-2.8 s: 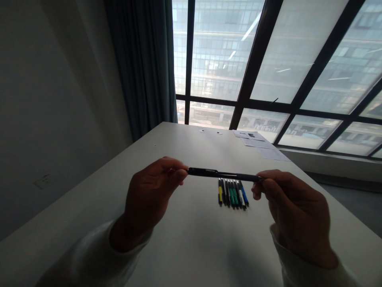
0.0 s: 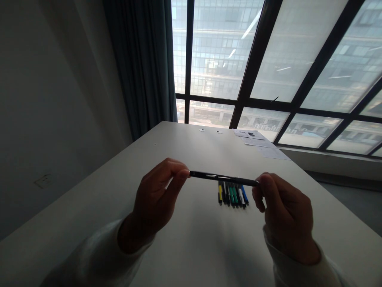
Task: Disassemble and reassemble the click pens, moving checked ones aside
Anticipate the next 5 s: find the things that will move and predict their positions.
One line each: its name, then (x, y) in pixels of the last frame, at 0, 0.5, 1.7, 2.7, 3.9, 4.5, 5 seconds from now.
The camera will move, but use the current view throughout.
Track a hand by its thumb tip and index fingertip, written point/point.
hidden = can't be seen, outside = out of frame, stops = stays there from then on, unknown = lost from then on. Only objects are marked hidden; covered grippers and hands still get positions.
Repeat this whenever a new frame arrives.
black click pen barrel: (224, 178) (225, 174) (224, 172) (197, 180) (204, 187) (204, 198) (202, 205)
left hand: (186, 172)/(188, 180) (189, 174)/(195, 168) (190, 176)/(195, 179) (179, 164)/(182, 154) (193, 177)/(192, 181) (190, 187)/(191, 187) (191, 191)/(194, 197)
right hand: (261, 179)/(257, 199) (261, 178)/(255, 179) (255, 177)/(252, 172) (212, 201)/(216, 210) (214, 189)/(216, 195) (214, 206)/(217, 205) (213, 206)/(216, 211)

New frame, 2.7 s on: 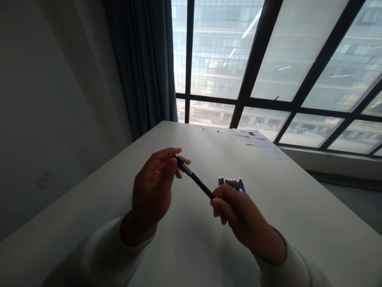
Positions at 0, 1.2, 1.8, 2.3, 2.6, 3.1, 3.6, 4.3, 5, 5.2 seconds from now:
black click pen barrel: (196, 179) (203, 186) (204, 197) (201, 204) (201, 210) (201, 206) (202, 207) stops
left hand: (178, 162)/(181, 153) (193, 176)/(192, 180) (190, 186)/(191, 186) (191, 190)/(194, 196) (205, 214)/(203, 210) (202, 208)/(201, 206) (202, 210)/(201, 209) (205, 215)/(199, 215) stops
right hand: (211, 199)/(215, 208) (213, 188)/(216, 194) (214, 205)/(217, 204) (213, 205)/(216, 210) (213, 204)/(216, 212) (212, 203)/(214, 214) (212, 204)/(214, 214) (211, 205)/(214, 221) (209, 210)/(211, 209) (210, 207)/(212, 211)

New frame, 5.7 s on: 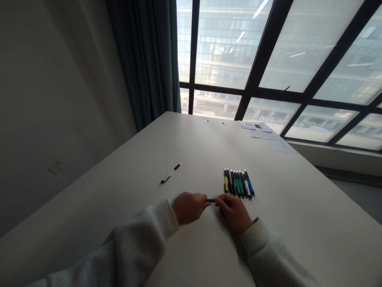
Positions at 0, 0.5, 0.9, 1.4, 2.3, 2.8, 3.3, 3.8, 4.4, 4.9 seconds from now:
black click pen barrel: (207, 200) (207, 200) (207, 200) (206, 198) (208, 197) (196, 199) (192, 201) stops
pen tip cone: hidden hidden hidden (220, 197) (217, 198) (215, 200) (221, 202) (222, 203) stops
left hand: (209, 203)/(203, 204) (209, 203)/(202, 204) (208, 203)/(202, 204) (208, 201)/(201, 203) (209, 200)/(211, 198) (209, 202)/(208, 202) (209, 202)/(206, 203) (212, 209)/(210, 207) (208, 204)/(205, 207) (209, 205)/(205, 207)
right hand: (215, 198)/(217, 205) (215, 199)/(216, 198) (216, 202)/(217, 201) (219, 198)/(219, 197) (218, 199)/(216, 197) (216, 202)/(214, 199) (223, 205)/(218, 204) (216, 210)/(212, 207) (235, 204)/(239, 208) (233, 210)/(233, 210)

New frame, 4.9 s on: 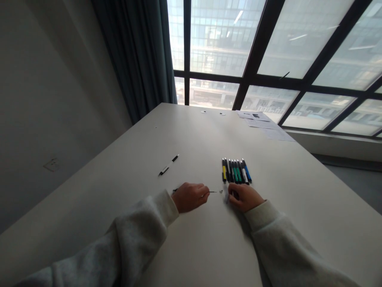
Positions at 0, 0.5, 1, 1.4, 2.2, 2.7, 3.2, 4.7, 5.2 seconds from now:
black click pen barrel: (192, 191) (191, 191) (192, 192) (191, 192) (187, 186) (189, 187) (191, 185) (205, 191) (205, 192)
thin ink refill: (212, 191) (212, 192) (212, 192) (212, 192) (228, 182) (218, 196) stops
left hand: (208, 193)/(204, 195) (208, 194)/(204, 196) (208, 194)/(204, 196) (208, 194)/(204, 196) (202, 182)/(200, 184) (204, 184)/(203, 184) (207, 190)/(208, 187) (205, 212)/(211, 210) (205, 213)/(213, 209)
right hand: (231, 197)/(231, 197) (226, 201)/(228, 194) (226, 198)/(225, 192) (227, 197)/(224, 188) (234, 191)/(236, 194) (222, 203)/(222, 203) (219, 207)/(220, 210) (231, 183)/(237, 197) (231, 184)/(236, 197)

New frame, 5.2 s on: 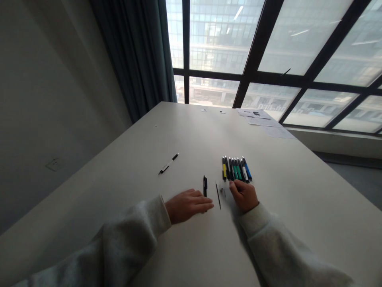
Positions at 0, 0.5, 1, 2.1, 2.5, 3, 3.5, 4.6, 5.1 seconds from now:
black click pen barrel: (205, 190) (205, 193) (205, 193) (205, 193) (205, 193) (205, 194) (201, 192) (196, 181) (204, 191)
thin ink refill: (218, 196) (218, 196) (218, 196) (219, 195) (216, 197) (218, 191) (217, 179) (221, 179) (218, 181)
left hand: (205, 210)/(213, 207) (196, 188)/(199, 188) (191, 186)/(184, 192) (190, 194)/(186, 195) (192, 194)/(186, 196) (199, 197)/(208, 196) (201, 193)/(200, 193) (196, 184)/(196, 182) (203, 194)/(207, 192)
right hand: (231, 181)/(237, 195) (231, 182)/(236, 195) (225, 187)/(231, 197) (221, 205)/(222, 205) (222, 204)/(222, 207) (222, 201)/(222, 202) (224, 189)/(225, 187) (231, 180)/(232, 180) (219, 193)/(217, 190)

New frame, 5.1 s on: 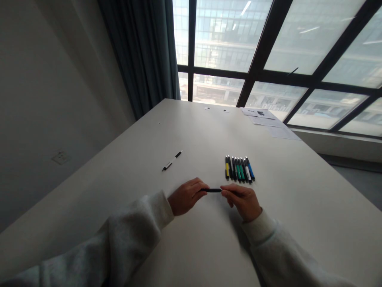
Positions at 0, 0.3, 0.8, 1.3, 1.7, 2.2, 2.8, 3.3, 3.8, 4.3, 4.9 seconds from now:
black click pen barrel: (208, 190) (205, 185) (198, 179) (197, 180) (202, 185) (205, 189) (205, 189) (206, 191) (204, 188) (198, 180) (196, 178)
pen tip cone: (224, 189) (224, 189) (224, 189) (224, 189) (224, 189) hidden hidden hidden hidden (221, 193) (220, 201)
small pen spring: (227, 192) (227, 192) (227, 191) (230, 190) (229, 182) (222, 190) (220, 190) (219, 192) (217, 186) (204, 164) (202, 161)
left hand: (206, 192)/(210, 190) (205, 188)/(207, 187) (198, 177)/(203, 179) (196, 176)/(202, 180) (202, 185)/(205, 187) (204, 190)/(207, 189) (204, 191)/(207, 190) (205, 194)/(208, 192) (205, 190)/(207, 190) (199, 179)/(202, 180) (197, 176)/(200, 177)
right hand: (222, 192)/(220, 189) (223, 193)/(222, 182) (228, 193)/(227, 191) (232, 191)/(232, 194) (230, 186)/(227, 178) (229, 193)/(228, 192) (227, 194)/(224, 189) (224, 195)/(219, 191) (220, 194)/(219, 184) (226, 196)/(218, 192) (228, 205)/(216, 196)

